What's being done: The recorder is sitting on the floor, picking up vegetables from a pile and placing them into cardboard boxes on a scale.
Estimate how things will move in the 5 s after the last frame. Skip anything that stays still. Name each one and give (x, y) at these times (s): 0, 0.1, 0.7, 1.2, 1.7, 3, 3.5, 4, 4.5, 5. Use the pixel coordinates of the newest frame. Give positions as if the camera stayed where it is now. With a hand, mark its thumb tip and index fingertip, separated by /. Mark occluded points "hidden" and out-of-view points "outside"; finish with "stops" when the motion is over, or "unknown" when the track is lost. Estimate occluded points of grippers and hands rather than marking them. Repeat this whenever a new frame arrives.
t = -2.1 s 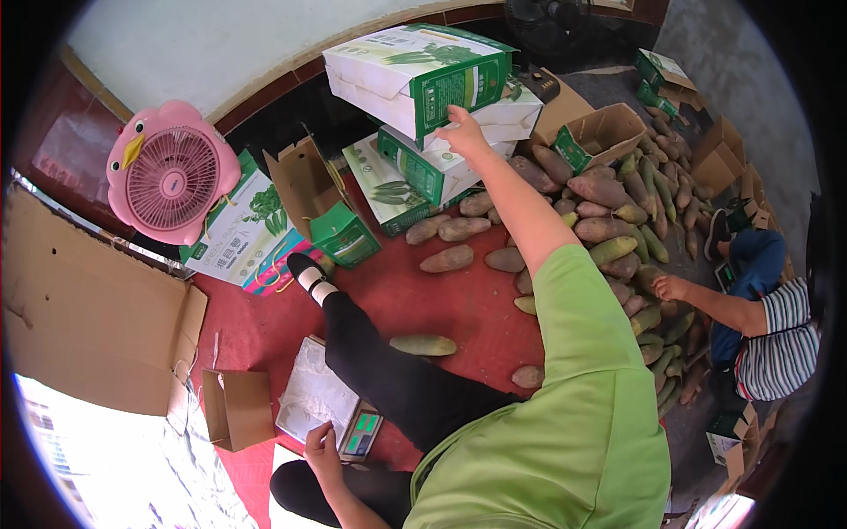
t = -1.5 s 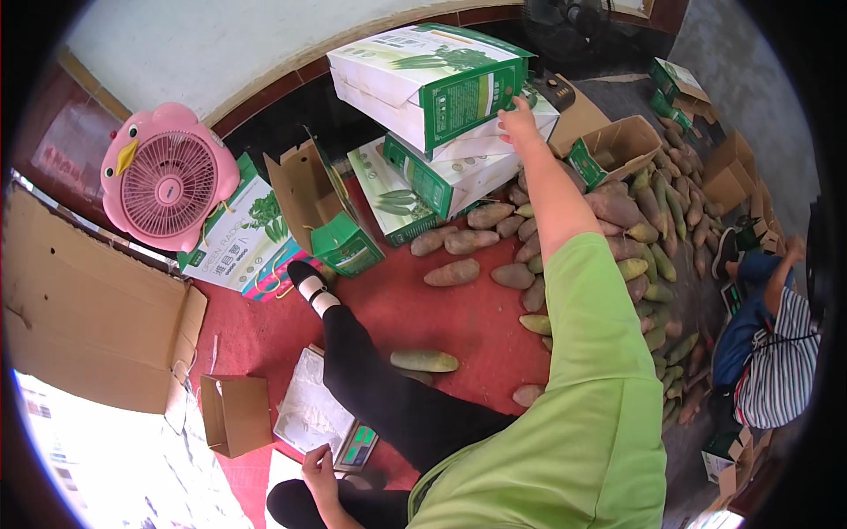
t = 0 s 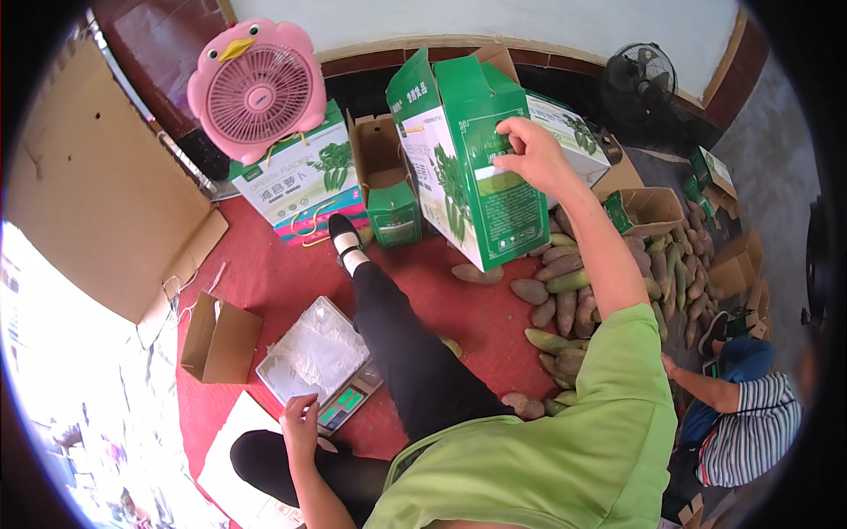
green and white cardboard gift box: (470, 165) (462, 168) (266, 218) (262, 350) (279, 345) (283, 352) (280, 360) (281, 354) (281, 359) (269, 357)
thick brownish radish: hidden hidden hidden hidden hidden (585, 364) (591, 359) (538, 315) (310, 297) hidden
left hand: (314, 405)/(313, 397) (314, 404)/(314, 395) (235, 396)/(191, 374) (245, 431)/(241, 420) (275, 415)/(273, 402) (257, 425)/(258, 416) (259, 434)/(260, 416) (265, 432)/(264, 414) stops
right hand: (498, 162)/(501, 138) (501, 170)/(501, 144) (379, 231)/(366, 218) (330, 311)/(321, 311) (356, 299)/(339, 284) (516, 355)/(517, 348) (568, 365)/(565, 354) (535, 330)/(544, 300) (320, 313)/(309, 252) (286, 374)/(261, 343)

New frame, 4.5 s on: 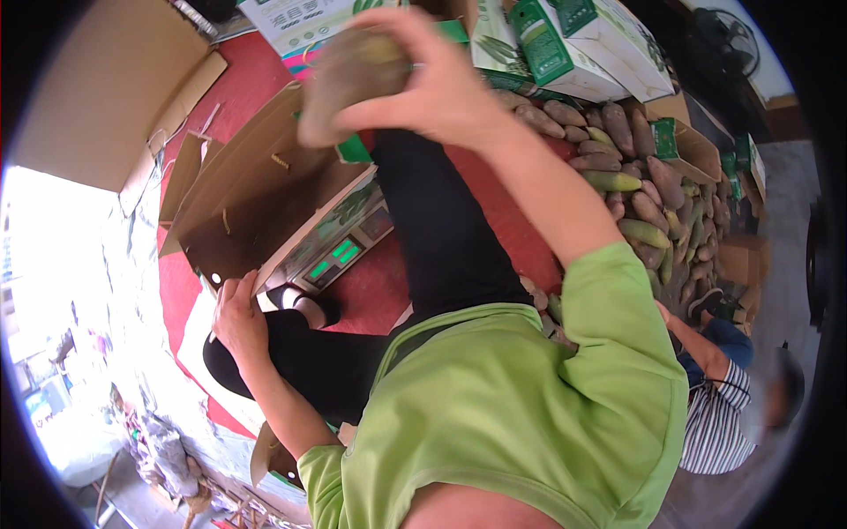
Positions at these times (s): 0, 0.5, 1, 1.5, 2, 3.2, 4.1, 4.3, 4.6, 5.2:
green radish: (570, 237) (570, 237) (570, 237) (570, 237) (566, 233) (519, 186) (244, 202) hidden hidden hidden
right hand: (351, 121)/(353, 37) (280, 218)/(252, 179) (275, 173)/(272, 163) (517, 194)/(521, 188) (560, 242)/(570, 227) (516, 206)/(522, 181) (256, 191)/(247, 176) (260, 192)/(253, 180) (363, 116)/(361, 108) (496, 218)/(503, 208)

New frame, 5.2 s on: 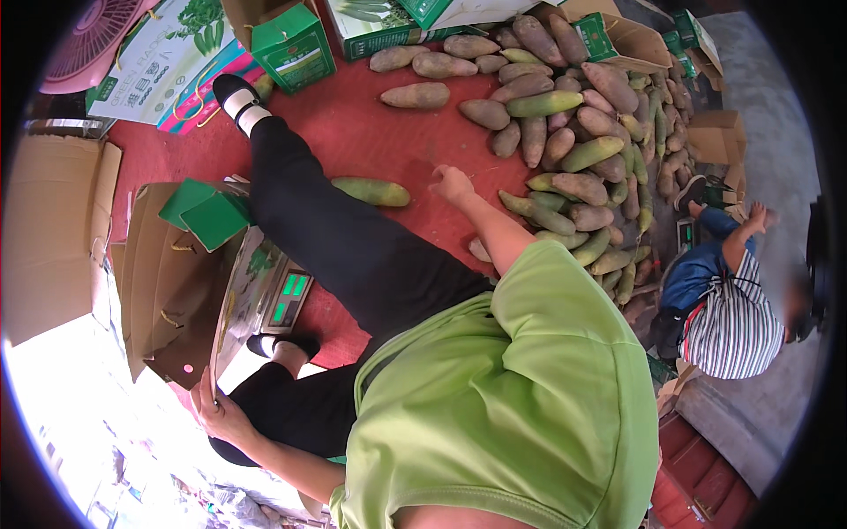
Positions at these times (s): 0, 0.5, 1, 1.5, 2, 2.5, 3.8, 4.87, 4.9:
plump pale green radish: (371, 192) (361, 188) (325, 178) (240, 158) (153, 352) hidden hidden hidden hidden
tapered brown radish: (416, 95) (416, 95) (416, 95) (416, 95) (416, 95) (416, 95) (413, 122) (348, 74) (331, 76)
right hand: (432, 187)/(436, 173) (388, 206)/(384, 181) (391, 187)/(395, 185) (365, 104)/(353, 88) (175, 322)/(182, 283) (202, 175)/(194, 165) (423, 150)/(411, 117) (337, 129)/(324, 72) (314, 129)/(295, 67)

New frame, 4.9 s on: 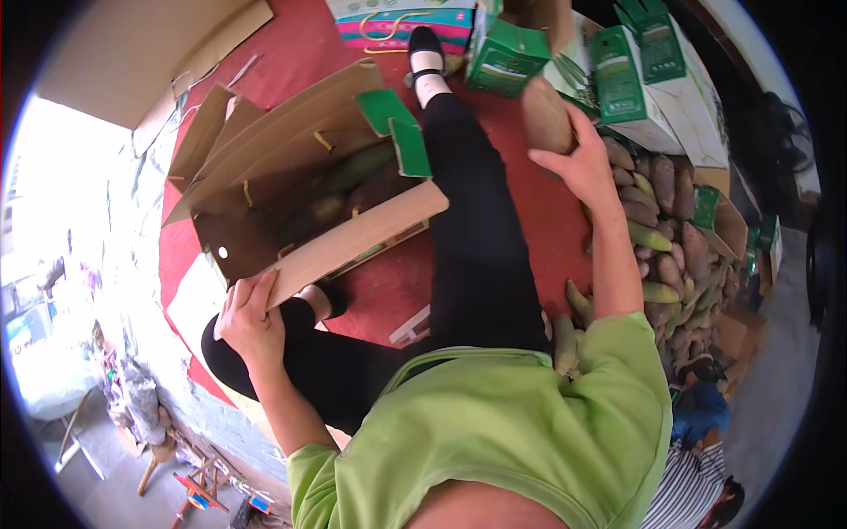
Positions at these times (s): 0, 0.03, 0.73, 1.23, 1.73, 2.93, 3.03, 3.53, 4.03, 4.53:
green and white cardboard gift box: (311, 185) (309, 182) (299, 178) (304, 179) (301, 185) (312, 187) (306, 190) (303, 190) (311, 191) (306, 203)
tapered brown radish: (547, 116) (539, 110) (414, 142) (326, 177) stops
long yellow-green radish: hidden hidden hidden hidden (493, 230) (529, 206) (538, 198) (564, 95) (289, 204) (289, 204)
left hand: (267, 298)/(270, 275) (267, 298)/(270, 276) (260, 296)/(265, 271) (258, 289)/(264, 267) (256, 285)/(256, 269) (267, 297)/(271, 269) (267, 299)/(271, 270) (268, 291)/(272, 269) (268, 290)/(270, 266) (371, 463)/(378, 459)
right hand: (535, 158)/(554, 109) (531, 147)/(550, 91) (281, 216)/(271, 197) (513, 160)/(514, 147) (532, 248)/(542, 243) (507, 220)/(516, 208) (520, 209)/(529, 189) (615, 135)/(666, 82) (398, 135)/(391, 105) (536, 185)/(536, 175)

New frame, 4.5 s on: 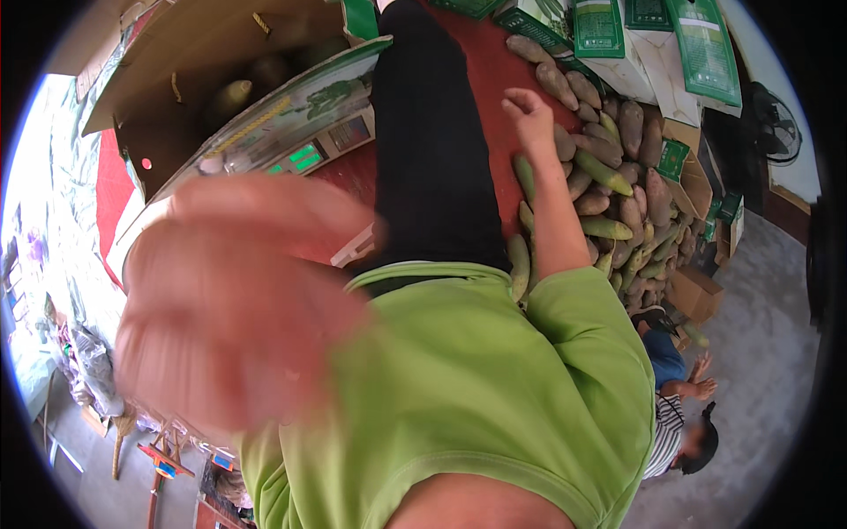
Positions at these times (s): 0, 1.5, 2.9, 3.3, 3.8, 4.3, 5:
green radish: (524, 179) (538, 205) outside (321, 47) stops
left hand: (292, 375)/(291, 347) (524, 97)/(510, 105) (102, 161)/(104, 145) (107, 169)/(105, 158) (104, 176)/(103, 166) (99, 176)/(97, 165) (94, 177)/(94, 171)
right hand: (504, 101)/(504, 92) (503, 195)/(507, 171) unknown

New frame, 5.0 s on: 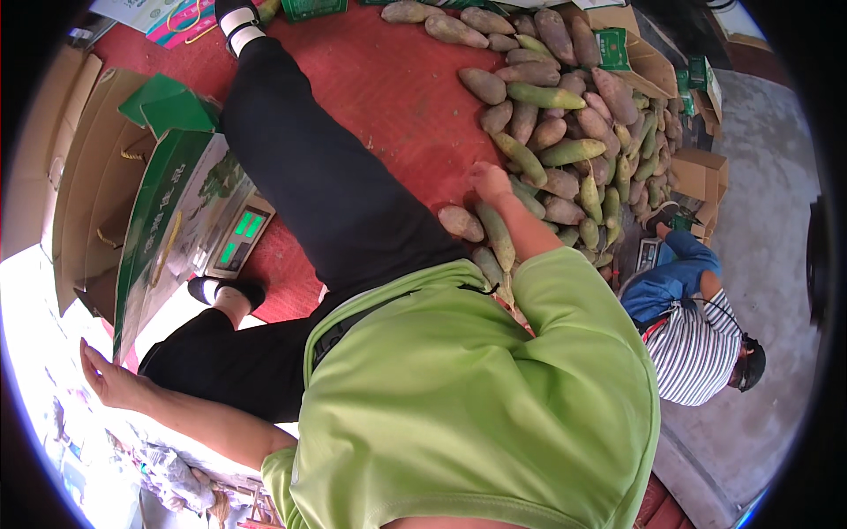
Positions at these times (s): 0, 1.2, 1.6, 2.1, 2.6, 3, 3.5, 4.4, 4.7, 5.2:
green and white cardboard gift box: (146, 198) (146, 198) (146, 198) (146, 198) (146, 198) (146, 198) (146, 198) (143, 208) (117, 236) (121, 364)
curved green radish: (520, 157) (500, 155) outside (162, 164) stops
left hand: (86, 348)/(84, 343) (90, 342)/(87, 333) (96, 339)/(90, 332) (94, 341)/(88, 334) (91, 332)/(86, 323) (93, 332)/(88, 324) (92, 332)/(87, 327) (143, 291)/(142, 284) (121, 324)/(120, 320) (157, 429)/(157, 430)
right hand: (470, 177)/(471, 172) (492, 174)/(491, 145) outside (118, 129)/(97, 107) (411, 115)/(411, 104) (413, 159)/(410, 153) (388, 140)/(385, 135) (138, 58)/(136, 49) (83, 102)/(85, 86) (50, 322)/(47, 313)

